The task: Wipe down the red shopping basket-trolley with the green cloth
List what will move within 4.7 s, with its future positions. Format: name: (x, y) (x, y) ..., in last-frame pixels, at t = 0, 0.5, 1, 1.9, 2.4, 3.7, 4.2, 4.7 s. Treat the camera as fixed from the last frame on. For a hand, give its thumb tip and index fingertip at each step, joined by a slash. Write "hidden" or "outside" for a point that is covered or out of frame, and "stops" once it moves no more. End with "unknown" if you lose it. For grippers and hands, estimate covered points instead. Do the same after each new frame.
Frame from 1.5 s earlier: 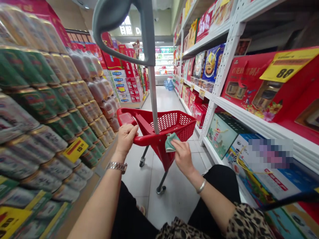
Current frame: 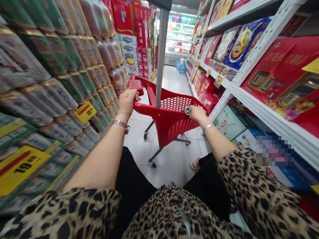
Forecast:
red shopping trolley: (169, 114) (171, 115) (176, 119) (176, 119) (172, 118) (163, 115) (164, 117) (160, 115)
green cloth: (185, 113) (185, 113) (189, 117) (193, 117) (192, 119) (188, 115) (190, 117) (175, 112)
left hand: (135, 89)/(137, 101) (125, 84)/(129, 95) (129, 83)/(132, 96) (135, 87)/(138, 99) (131, 88)/(134, 100) (109, 88)/(116, 99) (146, 151)/(146, 151) (162, 165)/(162, 163)

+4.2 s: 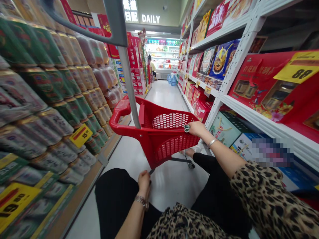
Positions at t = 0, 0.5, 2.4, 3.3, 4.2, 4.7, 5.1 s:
red shopping trolley: (162, 131) (158, 130) (175, 140) (152, 133) (164, 130) (169, 130) (173, 130)
green cloth: (187, 128) (172, 126) (205, 133) (152, 132) (166, 128) (178, 131) (151, 127)
left hand: (148, 169)/(147, 170) (165, 184)/(166, 181) (169, 184)/(163, 174) (149, 167)/(146, 168) (130, 116)/(123, 118) (136, 112)/(132, 113) (140, 109)/(136, 113)
right hand: (188, 129)/(187, 129) (174, 127)/(172, 127) (208, 136)/(204, 134) (158, 137)/(153, 134) (171, 132)/(167, 131) (182, 136)/(179, 133) (153, 132)/(145, 126)

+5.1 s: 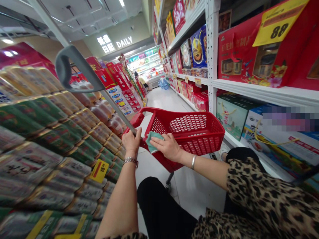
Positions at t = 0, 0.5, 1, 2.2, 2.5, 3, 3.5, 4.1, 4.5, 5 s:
green cloth: (154, 141) (159, 146) (202, 142) (189, 141) (167, 141) (179, 141) (210, 136) (211, 139) (184, 146) (155, 156)
left hand: (138, 129)/(137, 133) (141, 132)/(138, 134) (140, 132)/(137, 133) (137, 131)/(135, 134) (138, 132)/(136, 133) (138, 133)/(135, 133) (138, 134)/(135, 133) (136, 135)/(135, 133) stops
right hand: (157, 146)/(148, 143) (160, 152)/(157, 152) (207, 145)/(198, 145) (195, 147)/(185, 141) (173, 147)/(164, 141) (185, 144)/(176, 142) (220, 142)/(209, 134) (219, 145)/(208, 137) (188, 150)/(180, 148) (156, 162)/(157, 163)

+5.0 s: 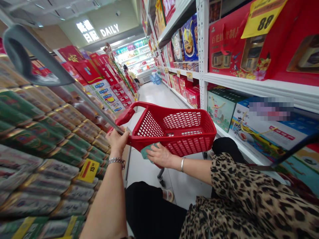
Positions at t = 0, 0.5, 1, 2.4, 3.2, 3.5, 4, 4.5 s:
green cloth: (148, 151) (172, 147) (157, 149) (201, 137) (182, 147) (159, 153) (184, 144) (213, 137)
right hand: (148, 158)/(149, 158) (175, 149)/(171, 149) (160, 151)/(155, 151) (208, 139)/(199, 136) (185, 150)/(180, 150) (161, 157)/(159, 157) (187, 146)/(182, 146) (220, 138)/(211, 136)

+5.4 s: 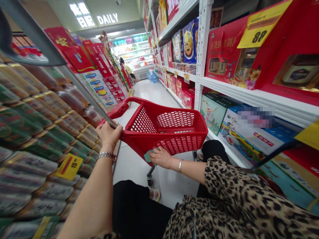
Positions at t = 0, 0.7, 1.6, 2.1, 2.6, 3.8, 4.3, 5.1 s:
red shopping trolley: (160, 130) (160, 130) (162, 130) (158, 131) (158, 131) (151, 127) stops
green cloth: (149, 156) (196, 145) (153, 162) (174, 156) (198, 145) (162, 143) (174, 143) (169, 160)
left hand: (120, 126)/(117, 126) (121, 125)/(117, 125) (120, 126)/(117, 126) (120, 125)/(116, 126) (119, 124)/(116, 124) (154, 134)/(148, 133) (148, 136)/(145, 134) unknown
right hand: (151, 159)/(151, 160) (201, 145)/(194, 145) (157, 165)/(157, 167) (176, 159)/(175, 160) (205, 144)/(197, 145) (170, 147)/(160, 142) (182, 144)/(172, 145) (174, 164)/(166, 164)

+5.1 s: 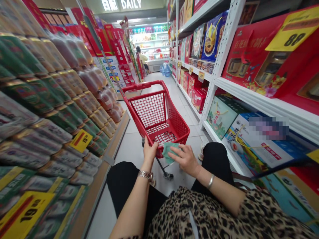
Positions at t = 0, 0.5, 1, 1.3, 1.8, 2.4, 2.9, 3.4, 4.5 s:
red shopping trolley: (158, 119) (159, 119) (160, 119) (161, 119) (162, 120) (164, 120) (168, 120) (169, 121) (169, 123)
green cloth: (170, 152) (163, 155) (194, 140) (170, 161) (165, 157) (181, 158) (160, 160) (194, 151) (184, 148)
right hand: (174, 156)/(167, 155) (165, 156)/(161, 156) (199, 143)/(192, 140) (172, 163)/(169, 164) (167, 159)/(166, 160) (184, 160)/(181, 160) (161, 164)/(161, 164) (197, 153)/(193, 153) (190, 152)/(182, 150)

